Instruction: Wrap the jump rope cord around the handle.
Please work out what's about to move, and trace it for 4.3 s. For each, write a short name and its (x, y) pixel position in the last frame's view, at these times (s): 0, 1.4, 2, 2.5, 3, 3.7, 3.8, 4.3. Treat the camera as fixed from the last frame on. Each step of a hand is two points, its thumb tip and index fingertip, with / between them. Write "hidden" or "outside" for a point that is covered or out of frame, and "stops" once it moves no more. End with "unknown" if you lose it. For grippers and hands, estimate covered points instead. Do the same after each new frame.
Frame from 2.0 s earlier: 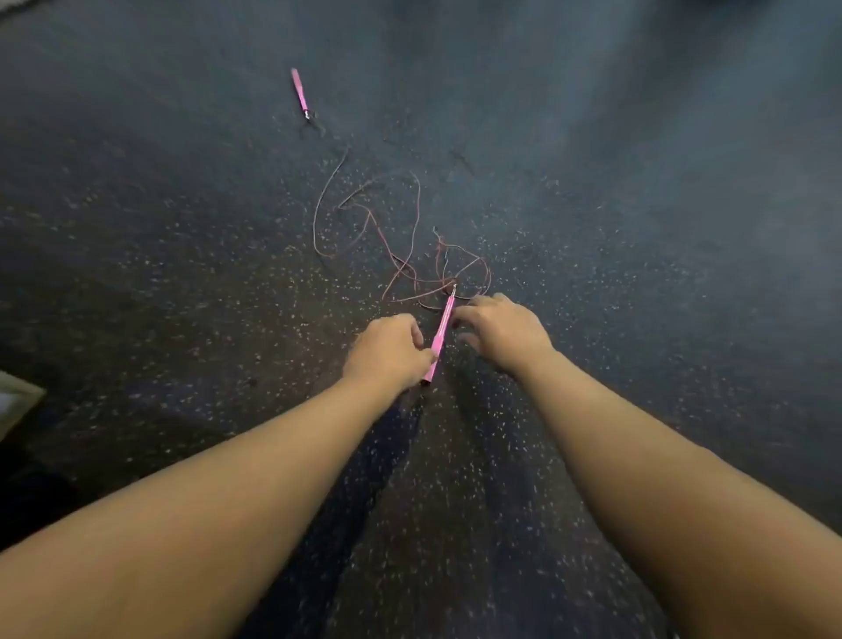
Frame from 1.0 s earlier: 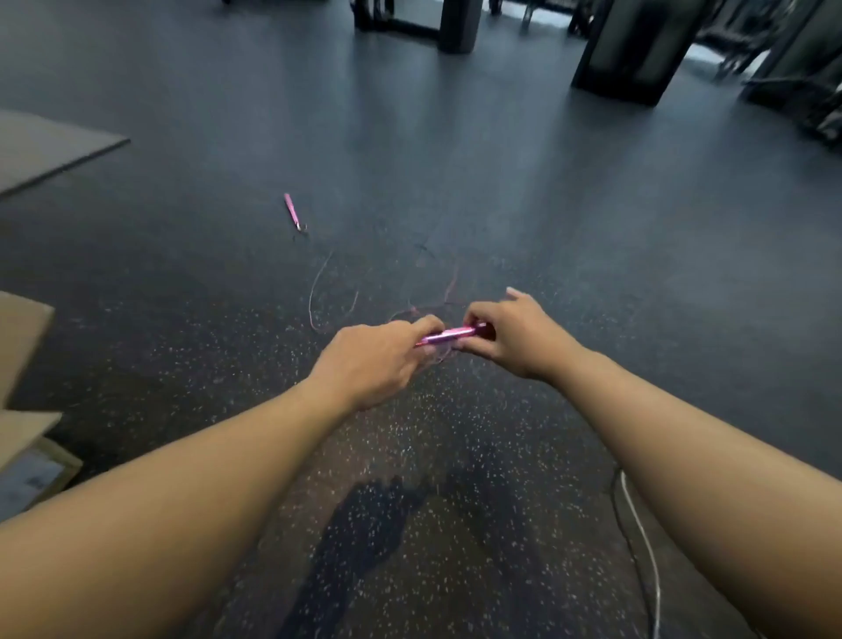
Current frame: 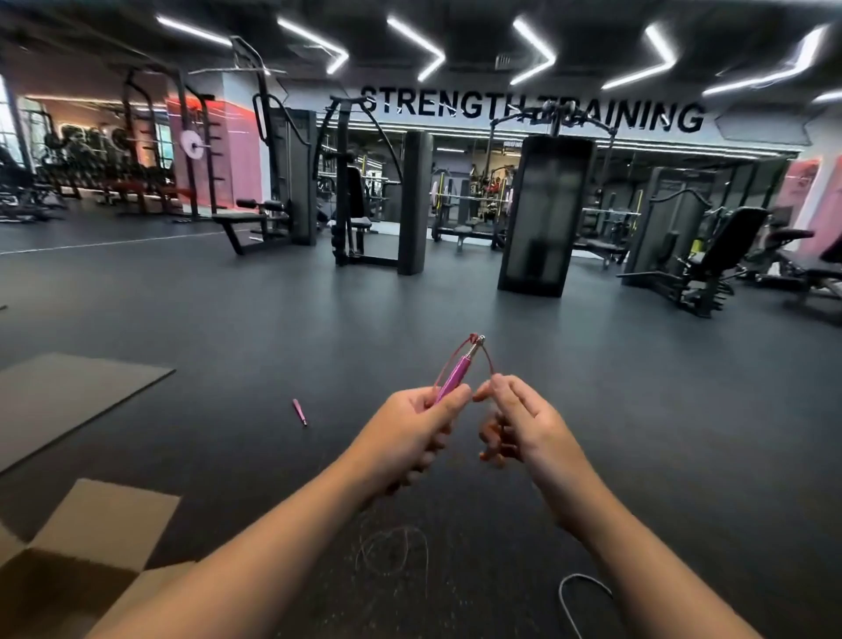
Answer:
pink jump rope: (450, 385) (430, 445) (423, 467) (407, 448) (421, 466) (414, 466) (417, 468) (430, 480)
left hand: (471, 387)/(449, 420) (470, 431)/(487, 448) (469, 426)/(481, 459) (433, 385)/(473, 376) (463, 422)/(478, 463) (459, 425)/(478, 464) (463, 429)/(478, 472) (479, 429)/(475, 485)
right hand: (492, 378)/(478, 402) (487, 413)/(495, 434) (495, 417)/(480, 439) (453, 466)/(439, 491) (465, 455)/(474, 454) (499, 422)/(499, 430) (491, 428)/(511, 450) (506, 404)/(513, 422)

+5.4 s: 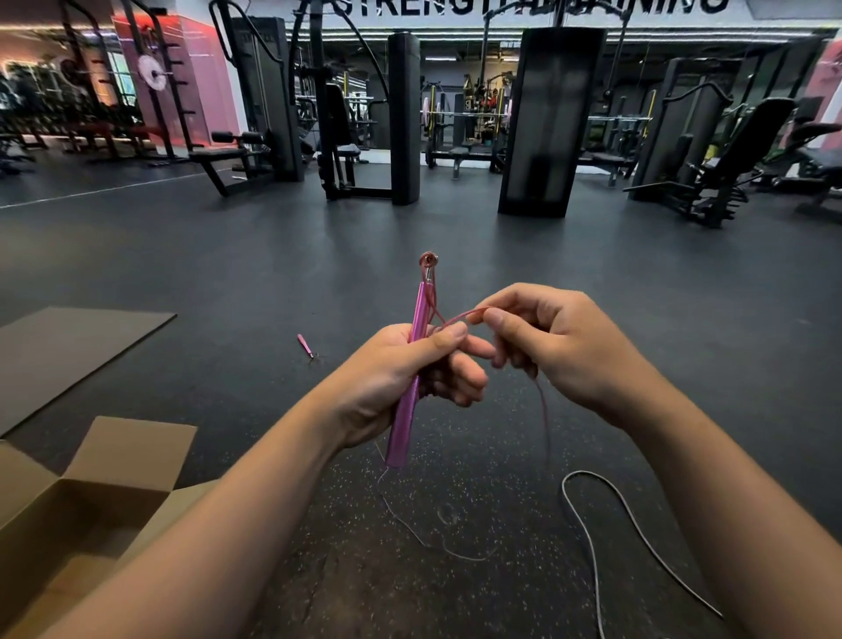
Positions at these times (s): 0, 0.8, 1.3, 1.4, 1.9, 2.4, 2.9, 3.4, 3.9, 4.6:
pink jump rope: (413, 365) (402, 357) (370, 308) (387, 323) (405, 359) (410, 356) (416, 360) (393, 349) (393, 360) (381, 334)
left hand: (465, 329)/(489, 357) (452, 303)/(473, 346) (398, 254)/(432, 258) (420, 295)/(437, 313) (461, 322)/(473, 361) (459, 316)/(486, 342) (464, 289)/(463, 347) (435, 319)/(439, 359) (438, 302)/(459, 336) (407, 277)/(441, 276)
right hand: (487, 311)/(481, 323) (496, 304)/(492, 311) (431, 400)/(411, 409) (439, 397)/(415, 398) (489, 309)/(491, 309) (506, 297)/(506, 302) (483, 310)/(484, 315) (456, 359)/(439, 361) (492, 318)/(469, 318) (432, 397)/(402, 378)

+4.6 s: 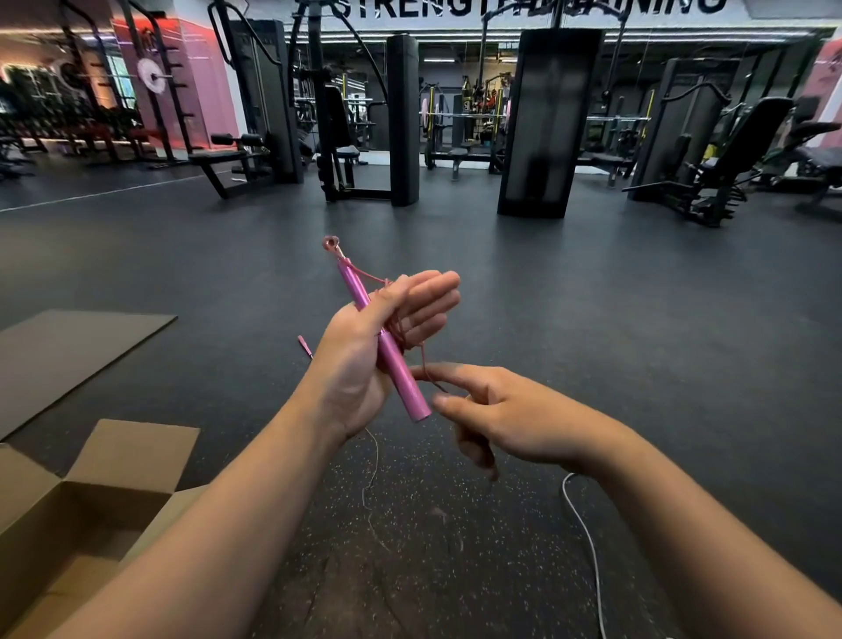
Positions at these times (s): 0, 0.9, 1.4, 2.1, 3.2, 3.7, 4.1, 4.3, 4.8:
pink jump rope: (383, 336) (411, 375) (408, 390) (388, 351) (399, 374) (399, 366) (406, 364) (405, 365) (405, 354)
left hand: (409, 279)/(443, 278) (469, 361)/(450, 397) (472, 382)/(462, 420) (420, 283)/(434, 323) (455, 354)/(446, 397) (449, 327)/(460, 365) (447, 315)/(468, 355) (453, 323)/(469, 359) (450, 284)/(463, 317)
right hand: (435, 398)/(404, 379) (479, 342)/(463, 325) (482, 335)/(472, 313) (490, 324)/(495, 337) (466, 356)/(473, 363) (489, 319)/(480, 331) (498, 310)/(482, 318) (494, 308)/(482, 312) (473, 348)/(453, 354)

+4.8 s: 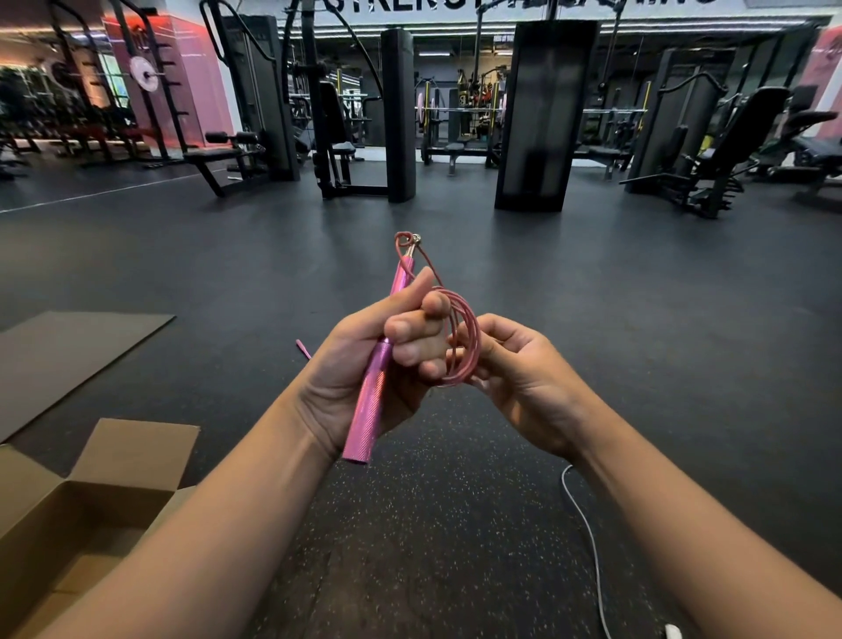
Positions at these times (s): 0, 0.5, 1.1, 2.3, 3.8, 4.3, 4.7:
pink jump rope: (401, 345) (389, 313) (400, 375) (397, 359) (404, 365) (344, 293) (400, 339)
left hand: (445, 276)/(458, 308) (396, 245)/(431, 240) (462, 354)/(449, 397) (453, 293)/(449, 333) (460, 316)/(438, 359) (389, 271)/(406, 284) (456, 336)/(441, 375)
right hand: (468, 338)/(450, 345) (441, 339)/(431, 354) (477, 339)/(495, 328) (490, 311)/(505, 339) (494, 284)/(488, 300) (422, 403)/(398, 408) (468, 316)/(494, 322)

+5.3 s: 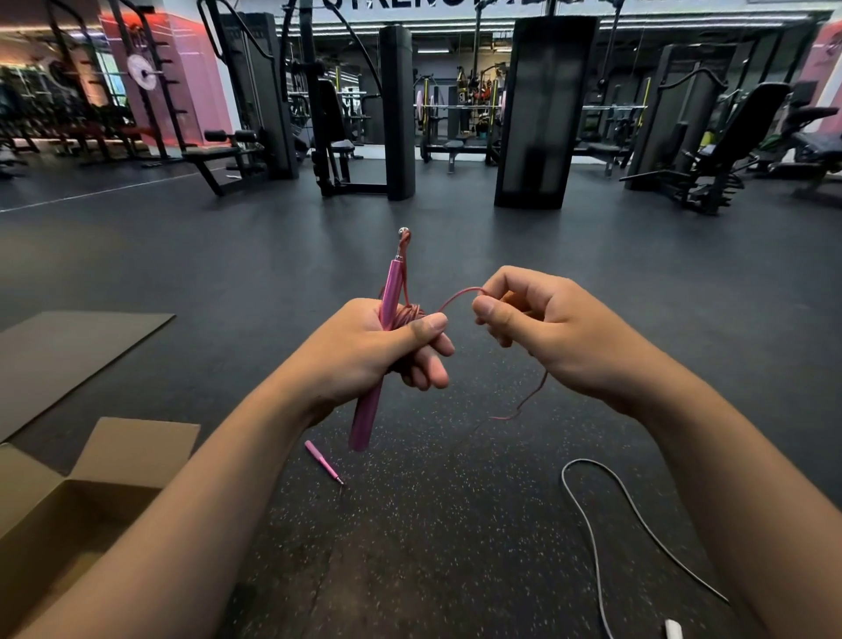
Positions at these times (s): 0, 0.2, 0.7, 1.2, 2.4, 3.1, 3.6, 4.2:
pink jump rope: (392, 332) (405, 347) (351, 297) (400, 333) (341, 262) (396, 323) (396, 317) (372, 270)
left hand: (445, 319)/(448, 358) (472, 331)/(453, 371) (393, 265)/(406, 285) (456, 318)/(458, 358) (397, 242)/(410, 267) (455, 313)/(440, 363) (451, 291)/(451, 339) (386, 196)/(428, 215)
right hand: (476, 302)/(485, 322) (478, 284)/(489, 305) (407, 392)/(396, 417) (473, 306)/(488, 314) (429, 361)/(406, 365) (470, 289)/(472, 296) (481, 284)/(477, 281) (426, 349)/(430, 404)

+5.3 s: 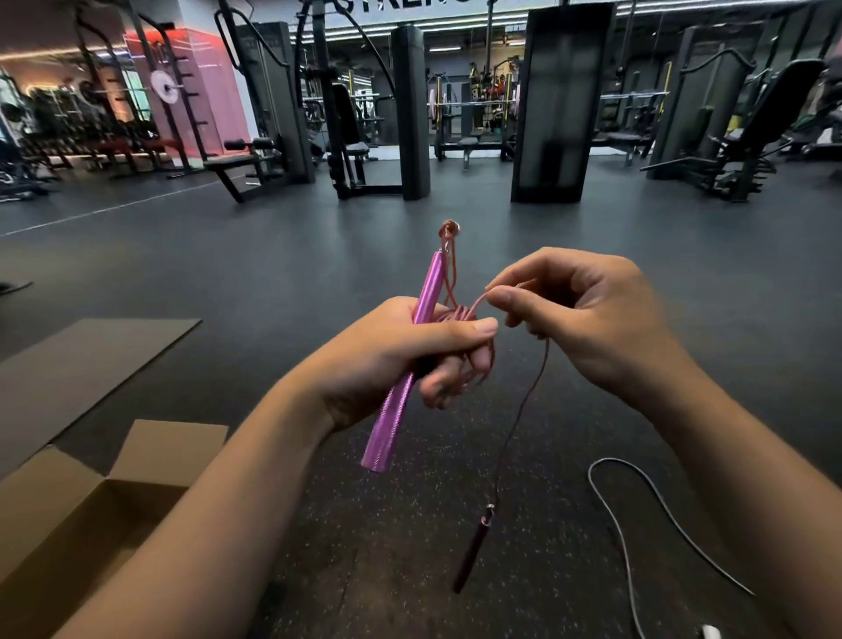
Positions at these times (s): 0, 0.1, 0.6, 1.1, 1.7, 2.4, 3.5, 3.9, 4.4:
pink jump rope: (428, 343) (429, 337) (406, 331) (443, 348) (441, 333) (444, 378) (459, 369) (450, 370) (461, 369)
left hand: (495, 327)/(485, 366) (480, 279)/(486, 326) (460, 300)/(452, 350) (497, 340)/(491, 375) (463, 252)/(500, 280) (473, 330)/(469, 399) (493, 314)/(513, 365) (475, 314)/(486, 367) (468, 343)/(450, 335)
right hand: (494, 296)/(497, 297) (489, 293)/(493, 317) (451, 366)/(437, 391) (485, 312)/(487, 325) (469, 335)/(462, 364) (479, 369)/(480, 351) (487, 343)/(466, 342) (474, 348)/(454, 345) (467, 349)/(455, 343)

